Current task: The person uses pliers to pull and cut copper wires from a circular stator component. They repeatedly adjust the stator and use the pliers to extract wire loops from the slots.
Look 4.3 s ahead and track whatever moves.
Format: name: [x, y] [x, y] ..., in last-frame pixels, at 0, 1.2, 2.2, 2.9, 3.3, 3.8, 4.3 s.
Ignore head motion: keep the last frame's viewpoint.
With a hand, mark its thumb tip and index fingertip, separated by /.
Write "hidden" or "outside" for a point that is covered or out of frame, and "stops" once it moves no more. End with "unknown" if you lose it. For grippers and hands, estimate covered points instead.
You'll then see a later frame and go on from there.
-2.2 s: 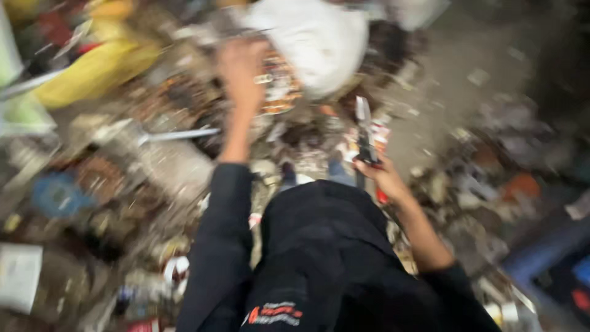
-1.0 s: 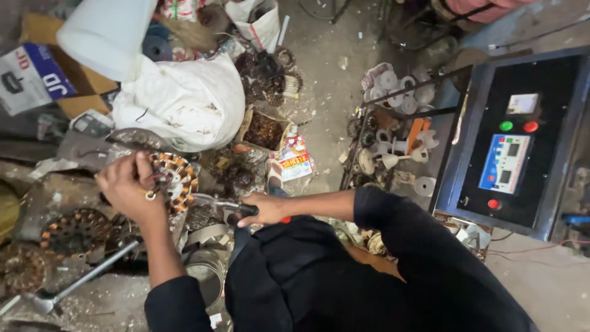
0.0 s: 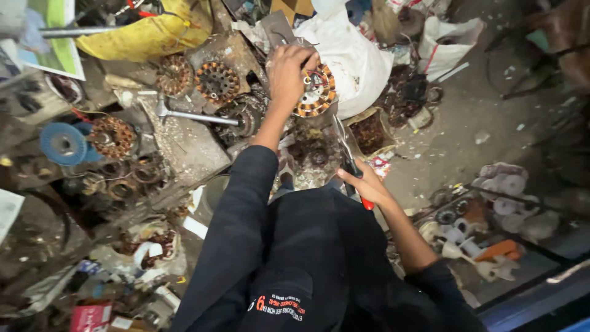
large snips with red and black handles: [350, 164] [342, 137] [339, 154] [335, 142] [350, 145] [364, 136] [353, 143]
right hand: [336, 171]/[341, 168] [334, 154]/[339, 147] [331, 165]/[325, 160] [325, 153]/[332, 141] [340, 156]/[343, 154] [356, 143]/[360, 152] [340, 153]/[346, 146]

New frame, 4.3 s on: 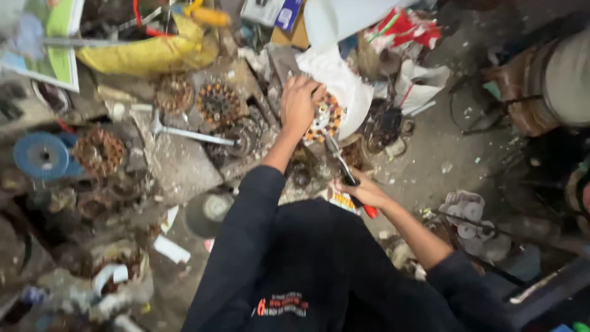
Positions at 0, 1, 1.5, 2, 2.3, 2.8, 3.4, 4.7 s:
large snips with red and black handles: [345, 171] [336, 176] [333, 168] [347, 172] [352, 168] [357, 168] [346, 159] [397, 165]
left hand: [324, 86]/[319, 86] [320, 87]/[317, 85] [321, 88]/[318, 89] [321, 86]/[317, 86] [323, 88]/[319, 88] [323, 93]/[321, 90] [324, 84]/[321, 85] [307, 149]/[308, 131]
right hand: [333, 180]/[337, 173] [330, 185]/[323, 181] [322, 173]/[332, 162] [340, 181]/[337, 181] [344, 175]/[345, 187] [349, 180]/[352, 182] [338, 171]/[347, 165] [391, 160]/[390, 143]

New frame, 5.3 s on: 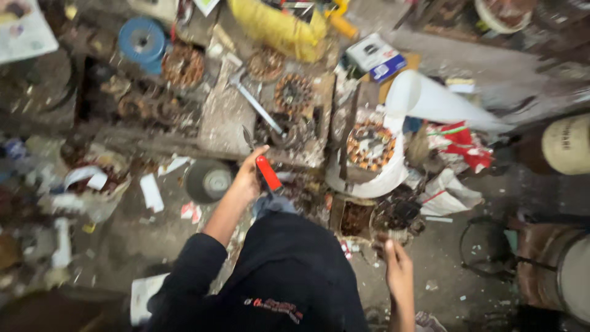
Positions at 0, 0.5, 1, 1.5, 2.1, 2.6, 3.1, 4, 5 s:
large snips with red and black handles: [262, 168] outside outside stops
small red-handled cutting pliers: hidden hidden hidden outside [361, 241] [365, 296] [364, 265] [346, 254] [360, 255]
left hand: [264, 144]/[272, 147] outside outside outside [345, 254]/[361, 256] [339, 133]/[335, 141] [354, 150]/[346, 129] [361, 145]/[373, 127] [371, 139]/[377, 141]
right hand: [390, 241]/[380, 234] [381, 265]/[381, 256] [362, 287]/[365, 279] [358, 242]/[356, 233] [367, 240]/[353, 228] [372, 289]/[370, 287] [367, 265]/[370, 259] [343, 249]/[345, 248] [357, 250]/[358, 247]

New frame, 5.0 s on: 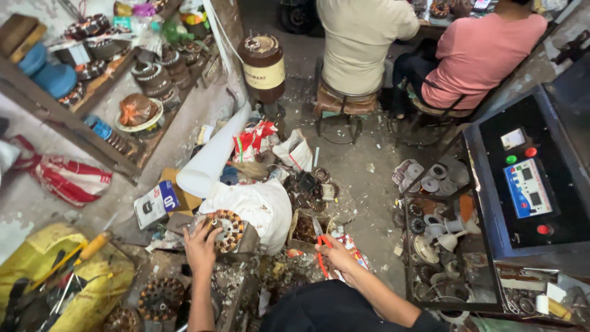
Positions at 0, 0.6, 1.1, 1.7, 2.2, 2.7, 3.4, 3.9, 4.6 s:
small red-handled cutting pliers: [322, 243] [332, 248] [321, 244] [319, 243] [318, 245] [319, 244] [324, 248] [279, 245] [313, 250]
left hand: [216, 228]/[220, 223] [218, 236]/[209, 235] [219, 246]/[204, 241] [215, 247]/[201, 240] [216, 245]/[205, 237] [208, 238]/[204, 228] [212, 224]/[211, 220] [214, 220]/[205, 215] [223, 234]/[199, 223]
right hand: [317, 246]/[316, 243] [327, 250]/[326, 246] [314, 246]/[313, 244] [313, 246]/[313, 244] [312, 247]/[310, 244] [313, 248]/[312, 246] [321, 247]/[317, 242] [284, 247]/[277, 249] [313, 249]/[308, 251]

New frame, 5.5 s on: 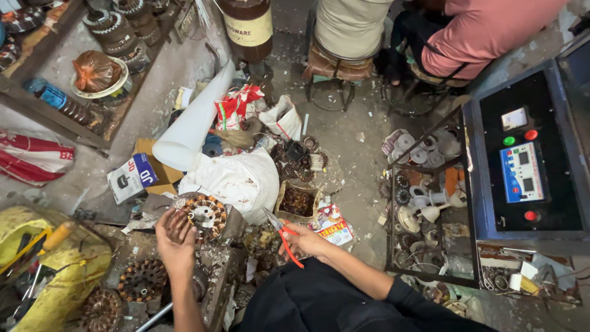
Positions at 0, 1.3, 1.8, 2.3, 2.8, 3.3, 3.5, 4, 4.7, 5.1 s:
circular stator with copper coils: [202, 219] [194, 217] [194, 216] [193, 218] [201, 217] [201, 215] [198, 216] [198, 218] [206, 213] [209, 209]
small red-handled cutting pliers: [283, 231] [179, 213] [179, 214] [206, 202] [308, 218] [295, 223] [270, 221] [230, 207] [232, 216] [231, 224]
left hand: [194, 227]/[171, 210] [181, 221]/[160, 210] [189, 219]/[166, 207] [194, 216]/[170, 201] [198, 214]/[173, 216] [216, 223]/[171, 226] [218, 229]/[175, 232] [170, 230]/[153, 219] [177, 215]/[177, 199] [184, 210]/[186, 197]
right hand: [283, 233]/[279, 233] [188, 221]/[184, 206] [190, 224]/[185, 209] [211, 220]/[210, 205] [295, 225]/[297, 215] [290, 228]/[289, 223] [271, 225]/[268, 215] [247, 204]/[242, 201] [239, 224]/[237, 209] [228, 232]/[232, 231]

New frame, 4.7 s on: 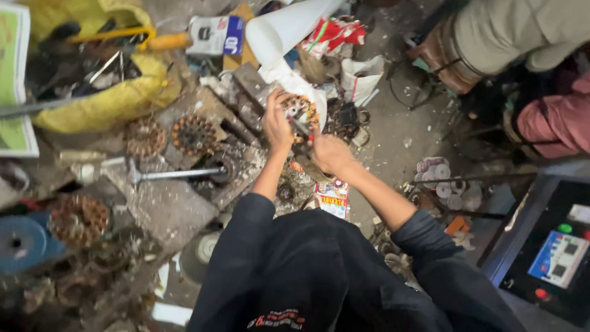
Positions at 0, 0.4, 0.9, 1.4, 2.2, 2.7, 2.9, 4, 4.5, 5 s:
small red-handled cutting pliers: [309, 136] [305, 143] [308, 138] [301, 141] [308, 143] [303, 147] [303, 146] [303, 145] [298, 149] [305, 145]
left hand: [276, 103]/[280, 89] [282, 103]/[286, 93] [308, 110]/[304, 101] [307, 110]/[302, 104] [299, 110]/[290, 104] [300, 115]/[293, 108] [299, 116]/[294, 109] [299, 115]/[291, 107] stops
right hand: [312, 147]/[316, 133] [302, 148]/[300, 148] [309, 156]/[319, 136] [306, 147]/[306, 149] [310, 162]/[322, 138] [307, 153]/[305, 154] [314, 146]/[302, 152] [305, 158]/[312, 141] [310, 152]/[302, 153] [306, 166]/[317, 143]

